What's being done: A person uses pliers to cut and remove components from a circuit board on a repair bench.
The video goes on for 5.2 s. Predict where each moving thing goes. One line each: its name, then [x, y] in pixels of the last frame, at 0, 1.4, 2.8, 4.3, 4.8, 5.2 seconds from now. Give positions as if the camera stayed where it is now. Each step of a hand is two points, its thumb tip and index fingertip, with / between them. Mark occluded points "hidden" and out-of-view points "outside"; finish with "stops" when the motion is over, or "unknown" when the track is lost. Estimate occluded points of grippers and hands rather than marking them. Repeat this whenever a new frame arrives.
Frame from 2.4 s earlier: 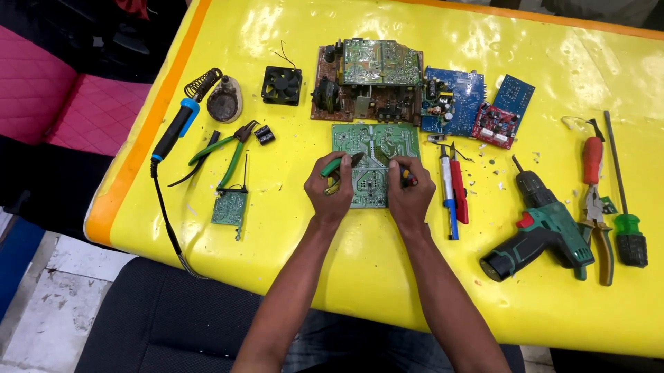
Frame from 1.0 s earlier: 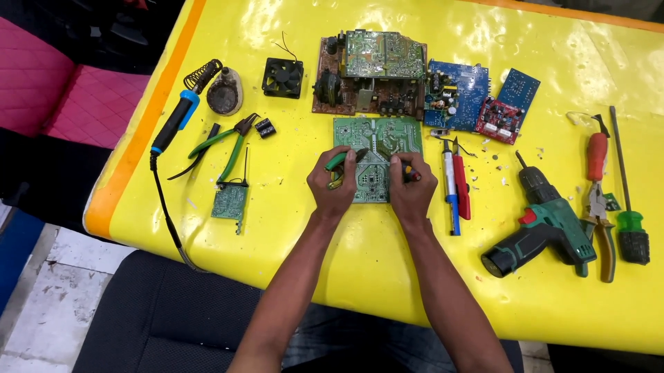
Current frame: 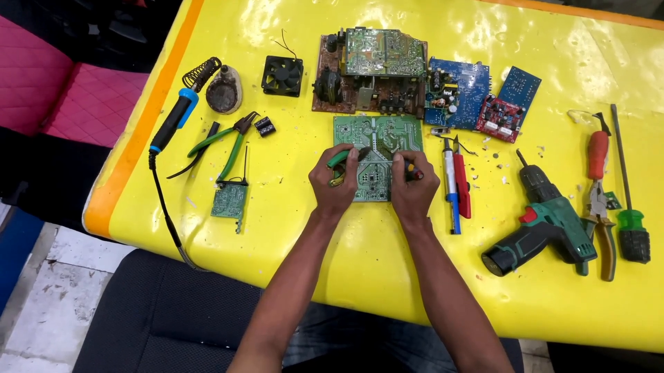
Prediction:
small screwdriver with dark, yellow and red handle: [410, 167] [413, 162] [403, 165] [406, 169] [399, 167] [395, 168]
right hand: [399, 155]/[397, 155] [400, 150]/[397, 149] [395, 162]/[394, 147] [393, 160]/[392, 152] [389, 160]/[389, 148] [389, 165]/[389, 148]

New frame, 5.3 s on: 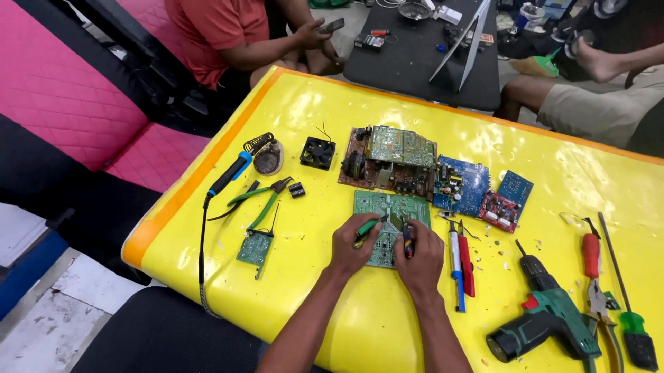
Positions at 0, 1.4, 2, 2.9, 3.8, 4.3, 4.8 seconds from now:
small screwdriver with dark, yellow and red handle: [407, 238] [417, 240] [418, 242] [434, 247] [410, 240] stops
right hand: [401, 237]/[407, 222] [408, 231]/[409, 226] [407, 233]/[407, 229] [421, 232]/[415, 231] [401, 234]/[402, 224] stops

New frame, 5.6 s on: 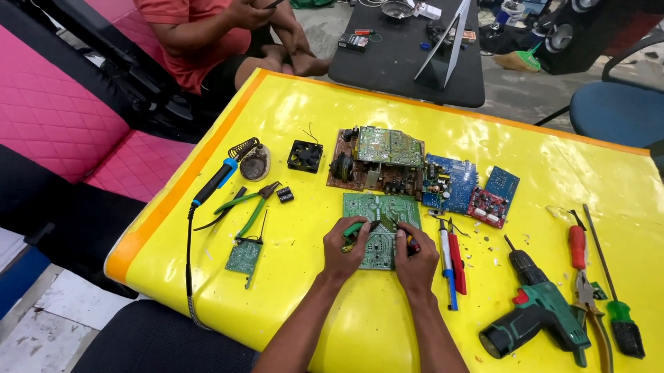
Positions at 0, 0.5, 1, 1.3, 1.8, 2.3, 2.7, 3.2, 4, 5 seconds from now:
small screwdriver with dark, yellow and red handle: [409, 240] [407, 240] [411, 241] [410, 240] [430, 235] [421, 235] [419, 239] stops
right hand: [401, 232]/[400, 223] [399, 233]/[398, 224] [403, 231]/[401, 223] [402, 230]/[400, 223] [434, 227]/[416, 224] [419, 226]/[406, 223] [411, 229]/[399, 225] [402, 231]/[397, 222] stops

